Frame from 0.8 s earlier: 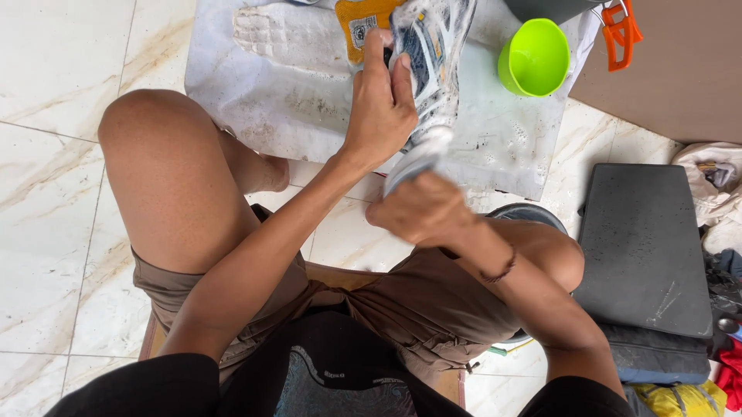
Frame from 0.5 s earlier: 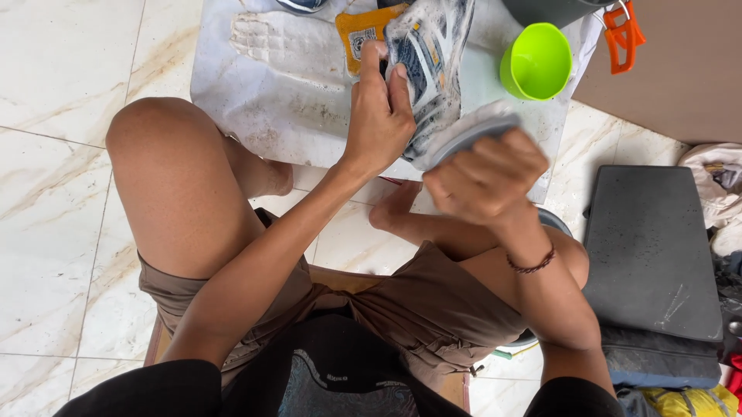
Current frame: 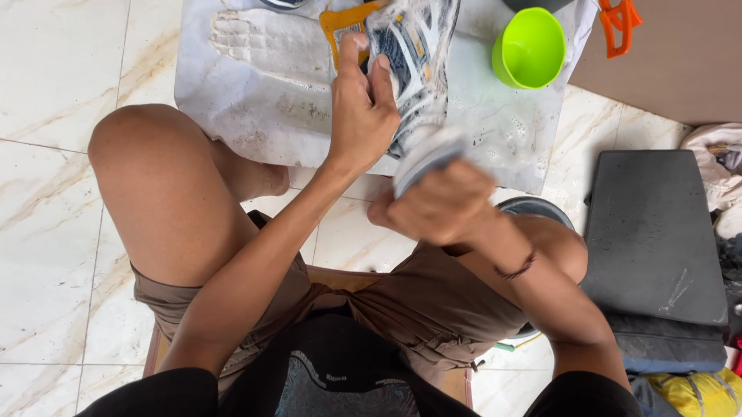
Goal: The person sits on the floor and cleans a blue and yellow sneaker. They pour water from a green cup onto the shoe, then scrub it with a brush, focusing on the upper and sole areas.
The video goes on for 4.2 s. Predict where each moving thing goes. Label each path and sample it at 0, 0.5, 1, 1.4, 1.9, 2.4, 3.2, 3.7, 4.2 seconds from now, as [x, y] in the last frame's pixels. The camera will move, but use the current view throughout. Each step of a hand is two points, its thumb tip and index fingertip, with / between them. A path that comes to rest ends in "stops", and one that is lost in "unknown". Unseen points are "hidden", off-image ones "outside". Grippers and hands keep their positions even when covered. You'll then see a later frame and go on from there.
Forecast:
soapy blue and yellow sneaker: [415, 64] [416, 65] [415, 71] [415, 71] [413, 75] [406, 73] stops
grey scrub brush: [428, 160] [404, 192] [417, 185] [411, 194] [435, 177] [453, 163] [459, 153] [420, 176] [418, 178]
left hand: [385, 61]/[379, 59] [388, 75]/[382, 69] [385, 79]/[379, 76] [387, 82]/[380, 83] [380, 83]/[374, 86] [355, 88]/[354, 95] [351, 94]/[354, 97] stops
right hand: [403, 191]/[422, 214] [392, 203]/[393, 226] [380, 207]/[409, 219] [404, 213]/[414, 244] [415, 201]/[418, 227] [434, 187]/[433, 221] [439, 171]/[447, 212] [404, 194]/[416, 228] [402, 194]/[417, 227]

